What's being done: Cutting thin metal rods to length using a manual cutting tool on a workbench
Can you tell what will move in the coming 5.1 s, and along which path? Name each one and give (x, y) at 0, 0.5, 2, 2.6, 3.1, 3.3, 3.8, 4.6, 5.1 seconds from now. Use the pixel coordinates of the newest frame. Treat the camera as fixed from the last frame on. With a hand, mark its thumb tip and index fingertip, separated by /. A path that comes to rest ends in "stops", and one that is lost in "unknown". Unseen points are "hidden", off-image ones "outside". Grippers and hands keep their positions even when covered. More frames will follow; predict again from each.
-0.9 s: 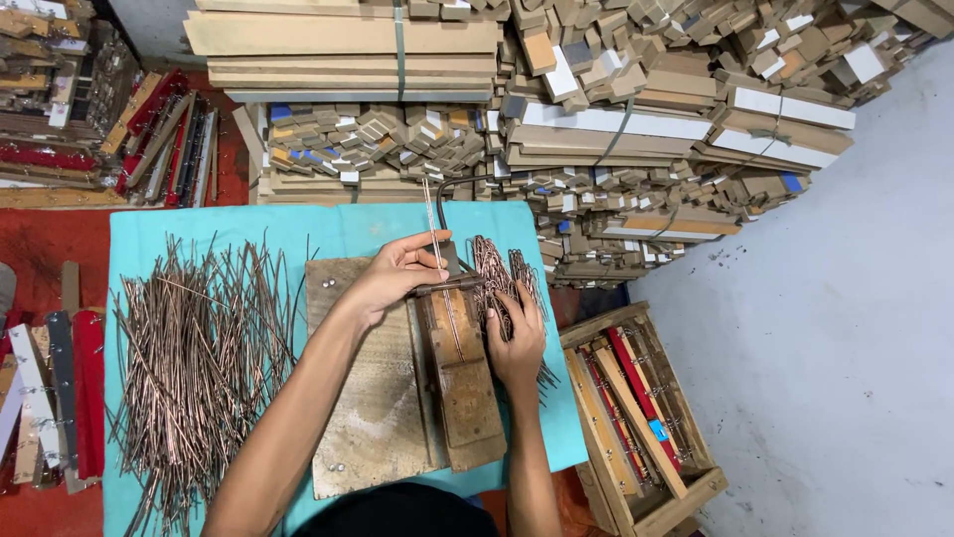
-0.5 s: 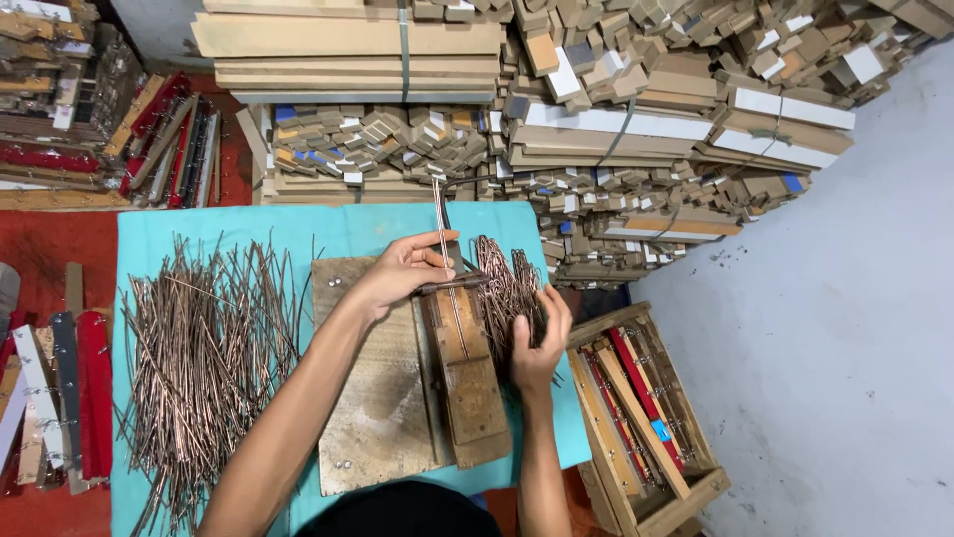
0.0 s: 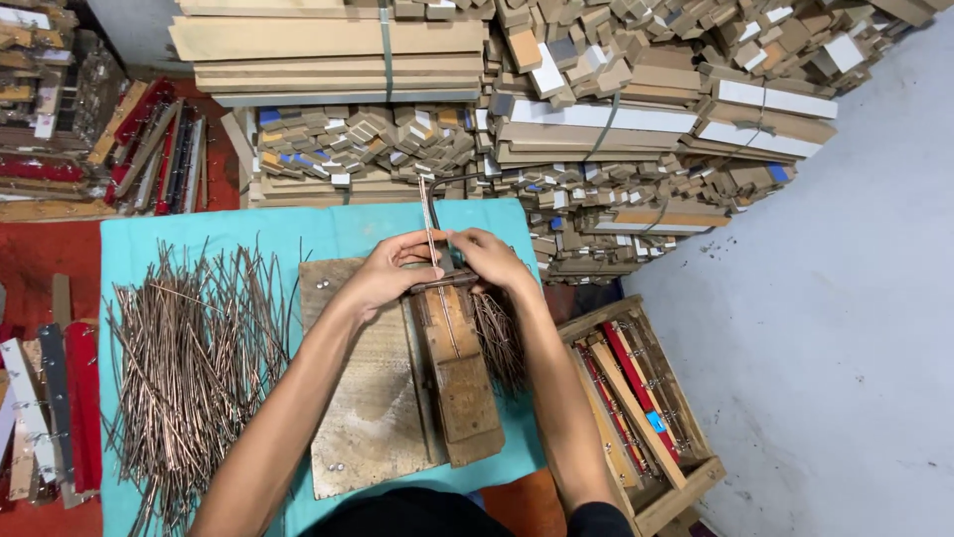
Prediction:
small bunch of thin copper rods: (438, 265) (441, 269) (435, 331) (435, 331) (435, 331) (435, 331) (435, 331) (435, 331) (439, 307)
bent metal lever handle: (432, 206) (434, 172) (560, 303) (533, 421) (558, 381) (558, 327) (487, 202) (437, 191) (434, 204)
left hand: (444, 278)/(441, 230) (447, 281)/(441, 235) (418, 224)/(430, 215) (415, 226)/(432, 216) (394, 231)/(414, 217) (391, 266)/(390, 236) (443, 417)/(433, 282) (455, 408)/(441, 284) (456, 385)/(434, 273)
right hand: (445, 230)/(454, 242) (417, 233)/(439, 226) (483, 251)/(499, 236) (499, 373)/(509, 358) (516, 296)/(521, 295) (508, 258)/(499, 247) (486, 230)/(448, 226) (460, 233)/(450, 266) (461, 236)/(452, 280)

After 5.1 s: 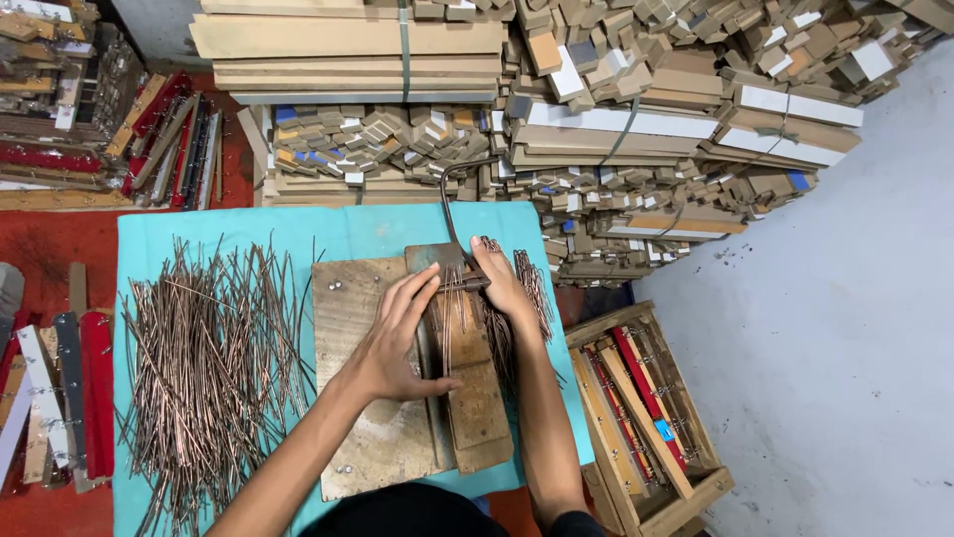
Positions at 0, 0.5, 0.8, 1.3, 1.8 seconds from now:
small bunch of thin copper rods: (450, 319) (457, 312) (454, 290) (454, 274) (569, 275)
left hand: (463, 392)/(444, 277) (459, 385)/(435, 272) (454, 354)/(426, 266) (445, 330)/(423, 262) (423, 305)/(402, 250)
right hand: (472, 239)/(462, 283) (470, 245)/(471, 268) (465, 249)/(459, 230) (467, 228)/(463, 208) (576, 244)/(576, 228)

